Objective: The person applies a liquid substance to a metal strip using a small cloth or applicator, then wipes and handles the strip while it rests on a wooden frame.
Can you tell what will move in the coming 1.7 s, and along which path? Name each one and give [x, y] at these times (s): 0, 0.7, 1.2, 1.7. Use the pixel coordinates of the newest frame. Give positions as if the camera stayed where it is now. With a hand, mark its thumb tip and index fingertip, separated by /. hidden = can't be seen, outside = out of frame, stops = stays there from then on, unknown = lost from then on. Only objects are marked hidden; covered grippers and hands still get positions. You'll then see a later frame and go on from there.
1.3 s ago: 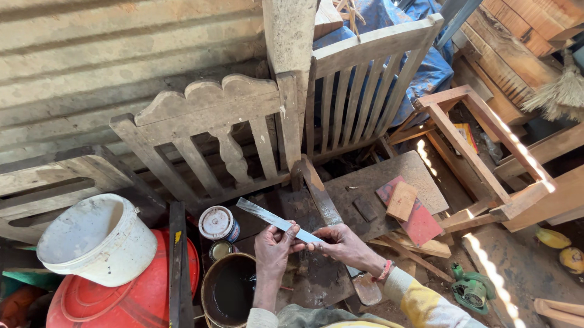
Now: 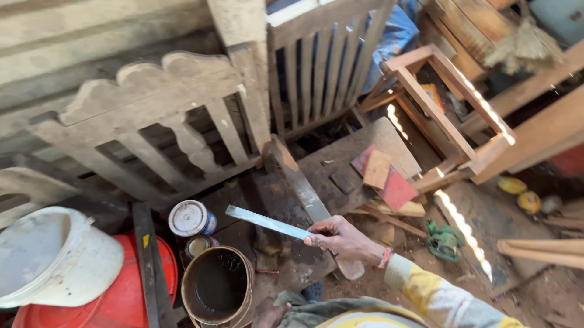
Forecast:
left hand: [293, 302]/[277, 293] [291, 311]/[273, 305] unknown
right hand: [307, 242]/[305, 241] [311, 246]/[308, 247] [309, 249]/[306, 250] [311, 251]/[307, 254]

